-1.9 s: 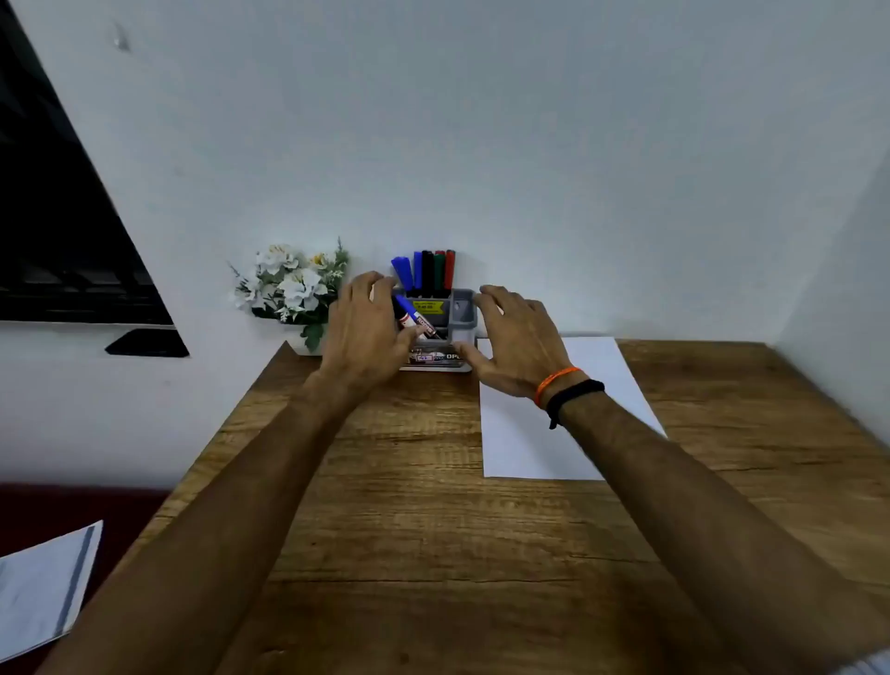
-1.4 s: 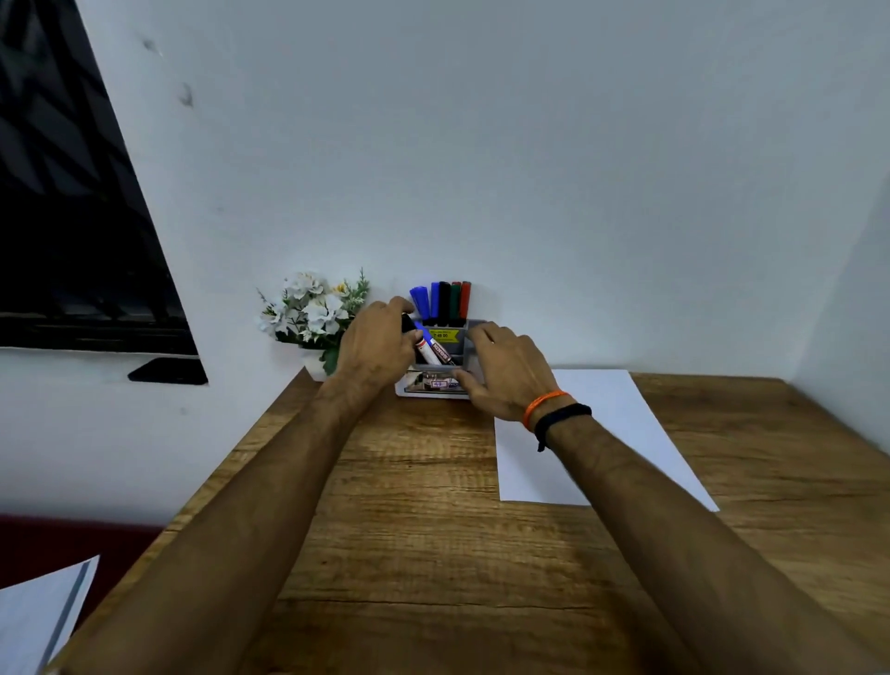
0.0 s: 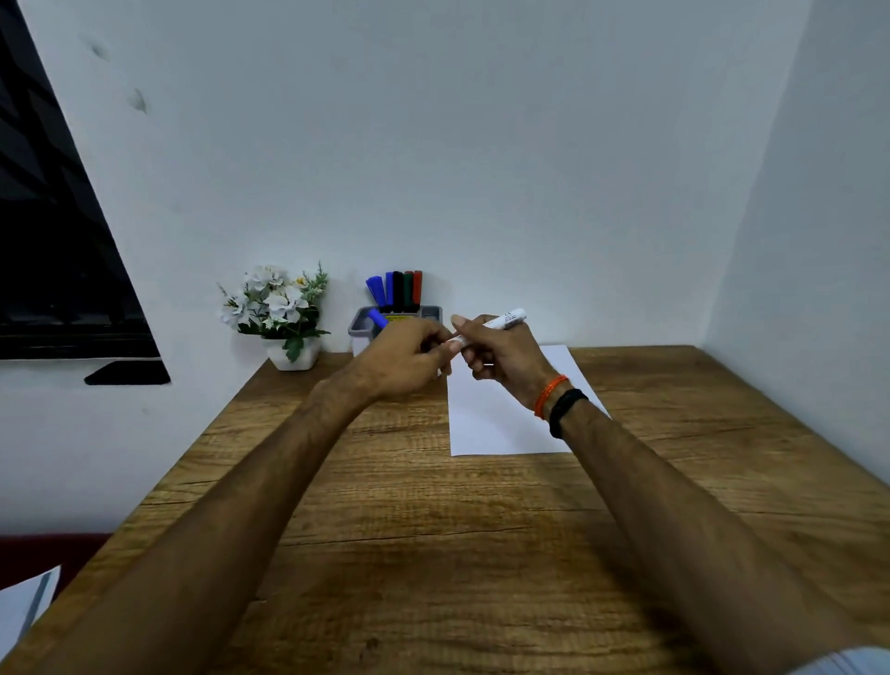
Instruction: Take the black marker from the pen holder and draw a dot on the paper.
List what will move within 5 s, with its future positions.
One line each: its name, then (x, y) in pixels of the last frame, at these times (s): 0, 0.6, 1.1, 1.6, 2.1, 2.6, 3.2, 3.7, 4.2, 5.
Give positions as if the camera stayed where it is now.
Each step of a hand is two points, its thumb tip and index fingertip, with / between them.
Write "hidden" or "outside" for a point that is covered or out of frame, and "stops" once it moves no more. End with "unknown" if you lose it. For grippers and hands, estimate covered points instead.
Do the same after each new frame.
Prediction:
white-barreled black marker: (484, 328) (494, 335) (516, 340) (497, 395) (514, 421) (476, 466) (449, 463) (446, 482) (437, 481) (433, 487)
white sheet of paper: (517, 399) (517, 399) (517, 399) (526, 405) (535, 469) (524, 515) (531, 527) stops
black marker cap: hidden (447, 356) (415, 373) (422, 387) (399, 417) (371, 454) (366, 470) (359, 470) stops
left hand: (460, 339)/(456, 356) (480, 343)/(486, 362) (464, 375)/(441, 355) (460, 391)/(444, 366) (468, 446)/(439, 432) (414, 485)/(418, 454) (414, 508)/(413, 502) (389, 514)/(418, 480) (383, 514)/(417, 469) (382, 513)/(418, 469)
right hand: (453, 319)/(461, 344) (467, 330)/(485, 352) (506, 327)/(485, 329) (467, 408)/(483, 381) (473, 450)/(491, 407) (456, 537)/(443, 465) (430, 448)/(398, 469) (402, 511)/(389, 508) (400, 516)/(390, 511) (396, 526)/(385, 517)

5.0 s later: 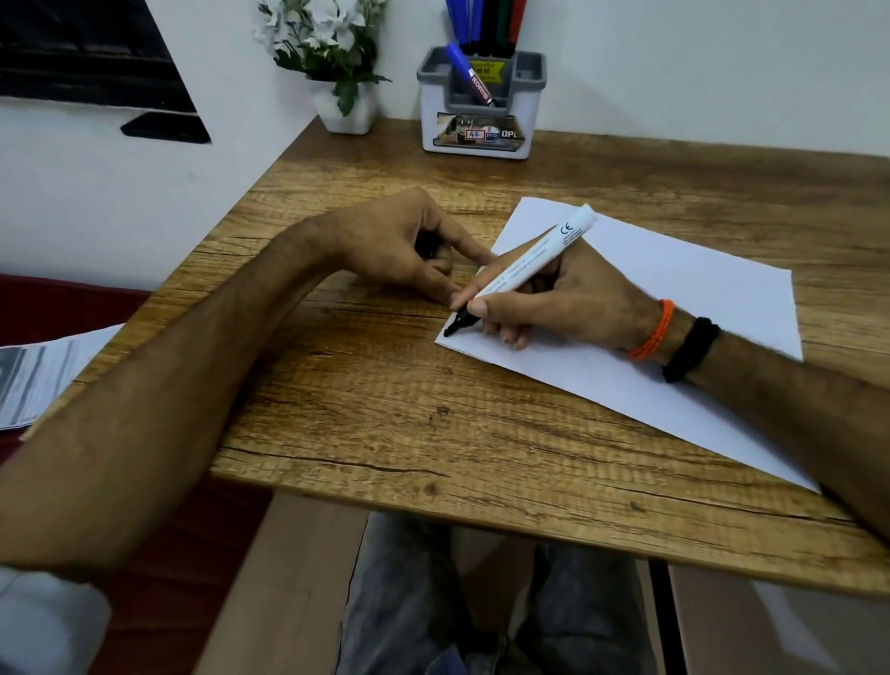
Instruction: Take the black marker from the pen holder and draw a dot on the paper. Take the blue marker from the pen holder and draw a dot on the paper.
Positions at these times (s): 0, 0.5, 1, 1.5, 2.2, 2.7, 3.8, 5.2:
white-barreled black marker: (520, 270) (523, 261) (562, 197) (589, 179) (559, 187) (552, 188) (444, 57) (432, 12)
black marker cap: (427, 244) (426, 243) (427, 217) (453, 197) (474, 190) (471, 191) outside (428, 2)
left hand: (453, 294)/(499, 252) (452, 295)/(498, 253) (468, 252)/(485, 202) (460, 216)/(474, 185) (482, 210)/(491, 180) (481, 214)/(480, 185) outside (469, 25)/outside
right hand: (473, 305)/(459, 296) (476, 294)/(460, 286) (501, 218)/(503, 214) (580, 170)/(534, 175) (564, 167)/(532, 173) (564, 182)/(541, 173) (488, 115)/(506, 112) (518, 92)/(529, 60)

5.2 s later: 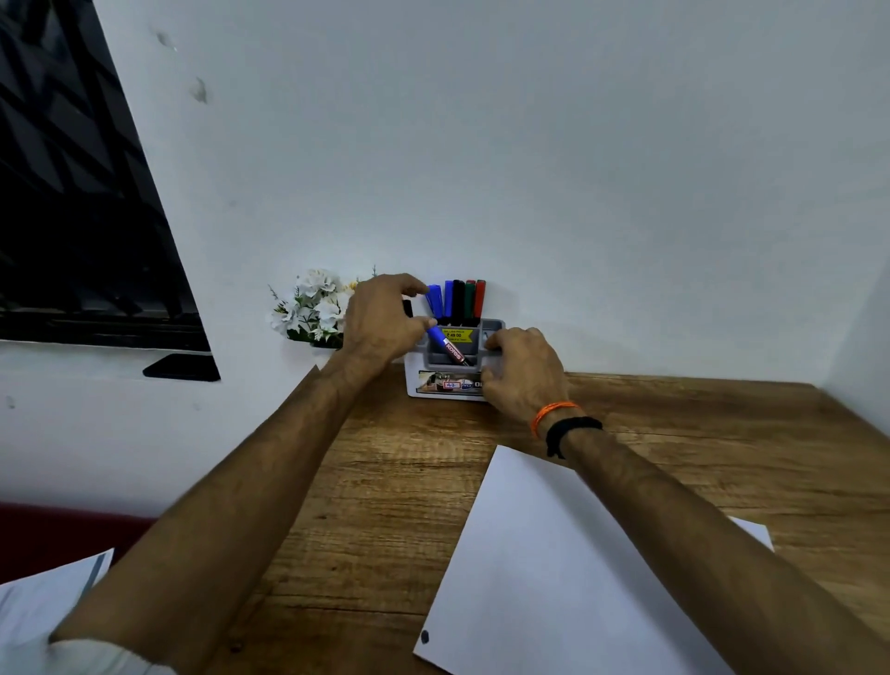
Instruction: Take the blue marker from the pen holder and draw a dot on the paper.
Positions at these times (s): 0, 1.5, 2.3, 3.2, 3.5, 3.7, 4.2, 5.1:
blue permanent marker: (448, 345) (500, 399) (528, 485) (518, 526) (504, 557) (508, 547) (505, 549) (501, 553)
blue marker cap: (437, 335) (432, 427) (463, 509) (419, 505) (418, 506) stops
left hand: (440, 319)/(424, 288) (466, 416)/(468, 418) (512, 495)/(517, 508) (443, 537)/(463, 516) (446, 550)/(465, 514) (441, 567)/(465, 515) stops
right hand: (484, 363)/(490, 338) (475, 398)/(465, 415) (493, 473)/(522, 495) (455, 556)/(441, 552) (448, 599)/(434, 588) (453, 589)/(443, 586) (451, 591)/(440, 589) (451, 598)/(437, 598)

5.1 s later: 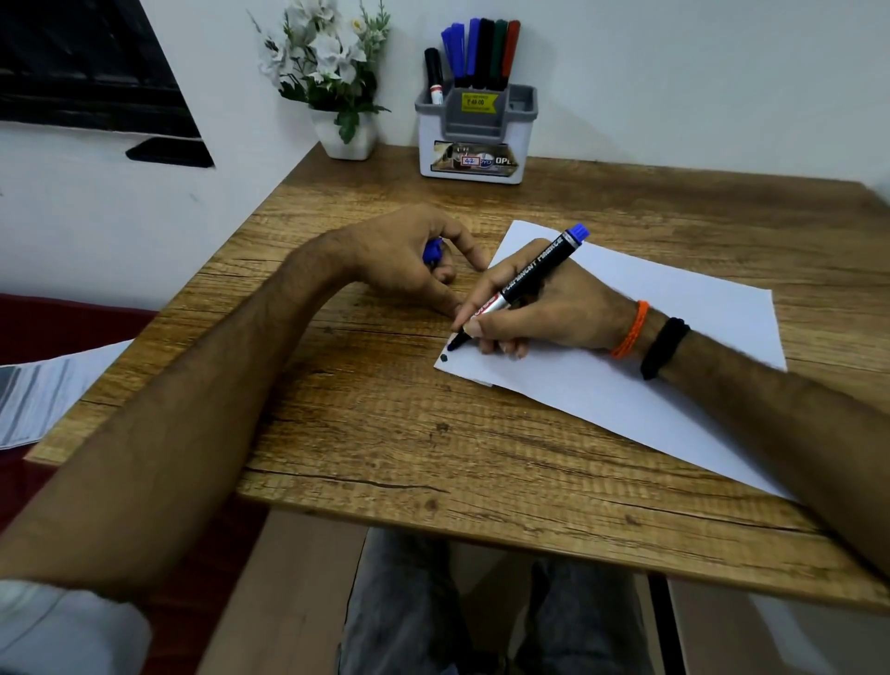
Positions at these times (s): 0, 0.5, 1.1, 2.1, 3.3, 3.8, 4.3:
blue permanent marker: (519, 287) (519, 285) (517, 282) (584, 191) (539, 211) (538, 222) (468, 103)
blue marker cap: (432, 252) (432, 253) (432, 253) (450, 192) (479, 202) (480, 215) (443, 30)
left hand: (459, 306)/(483, 268) (456, 308)/(484, 268) (456, 309)/(487, 269) (463, 208)/(482, 193) (488, 214)/(486, 197) (489, 227)/(487, 207) (463, 46)/(434, 29)
right hand: (468, 322)/(456, 323) (468, 322)/(456, 321) (469, 316)/(457, 317) (574, 175)/(530, 177) (549, 194)/(555, 219) (547, 206)/(562, 230) (517, 136)/(524, 155)

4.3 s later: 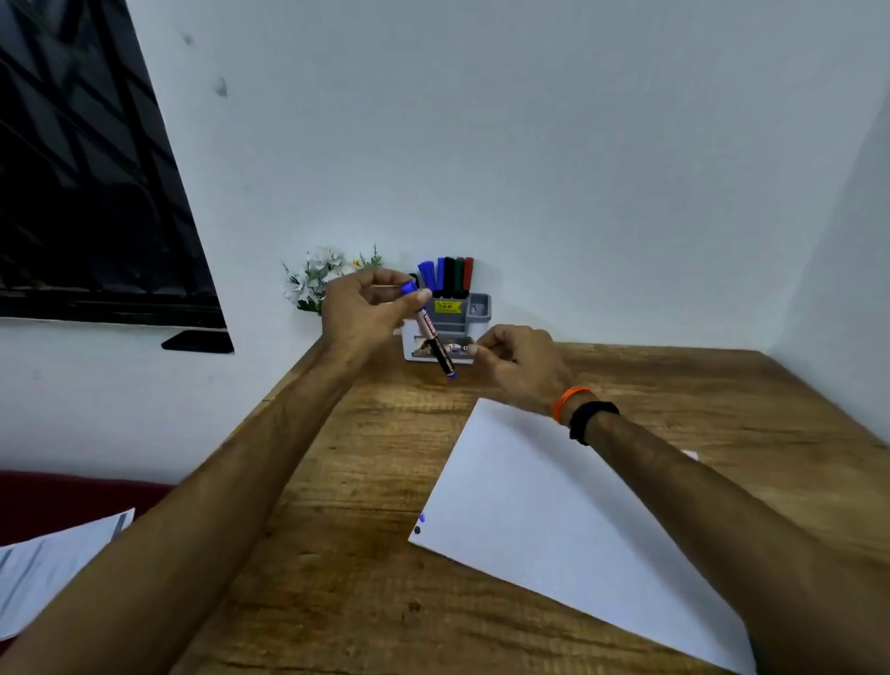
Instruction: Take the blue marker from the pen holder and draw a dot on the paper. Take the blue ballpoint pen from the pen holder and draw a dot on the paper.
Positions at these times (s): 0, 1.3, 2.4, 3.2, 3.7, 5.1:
blue permanent marker: (430, 331) (417, 298) stops
blue pen with black barrel: (431, 277) (430, 276) (428, 235) (499, 329) (510, 388) (482, 445)
blue pen cap: hidden (430, 272) (420, 216) (455, 334) (461, 402) (416, 436)
left hand: (426, 295)/(406, 284) (435, 264)/(418, 250) (410, 201)/(418, 196) (446, 339)/(444, 329) (498, 400)/(496, 406) (441, 472)/(469, 445)
right hand: (471, 343)/(478, 354) (466, 320)/(469, 309) (465, 324)/(469, 312) (485, 324)/(477, 328) (491, 381)/(505, 398) (440, 479)/(432, 478)

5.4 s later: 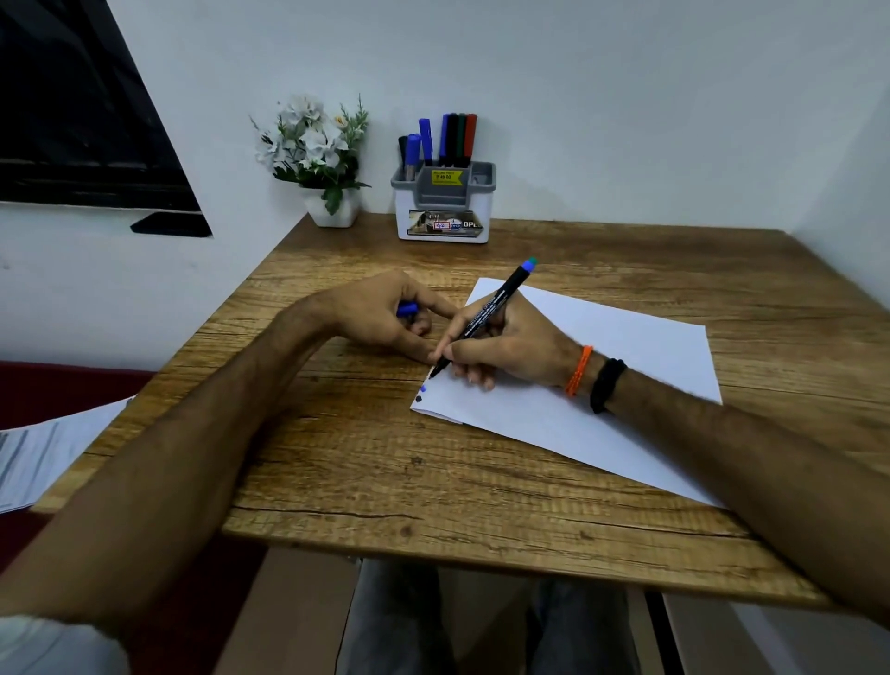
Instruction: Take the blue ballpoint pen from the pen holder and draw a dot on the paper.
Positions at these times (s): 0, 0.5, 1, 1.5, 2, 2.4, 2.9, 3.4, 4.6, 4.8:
blue pen with black barrel: (483, 317) (480, 320) (479, 318) (481, 317) (482, 317) (480, 316) (495, 297) (538, 252) (489, 266) (487, 266)
blue pen cap: (407, 309) (407, 309) (407, 309) (407, 310) (407, 310) (407, 309) (406, 312) (433, 285) (436, 266) (434, 265)
left hand: (432, 357)/(467, 319) (429, 355)/(465, 315) (430, 355)/(463, 317) (431, 356)/(463, 318) (433, 358)/(468, 319) (433, 357)/(465, 319) (443, 361)/(471, 330) (434, 295)/(454, 281) (453, 258)/(455, 254) (449, 244)/(455, 264)
right hand: (444, 348)/(437, 352) (442, 350)/(435, 354) (442, 350)/(435, 354) (442, 347)/(435, 352) (444, 347)/(437, 352) (446, 347)/(440, 352) (452, 322)/(443, 329) (504, 244)/(492, 251) (503, 237)/(486, 253) (496, 239)/(506, 267)

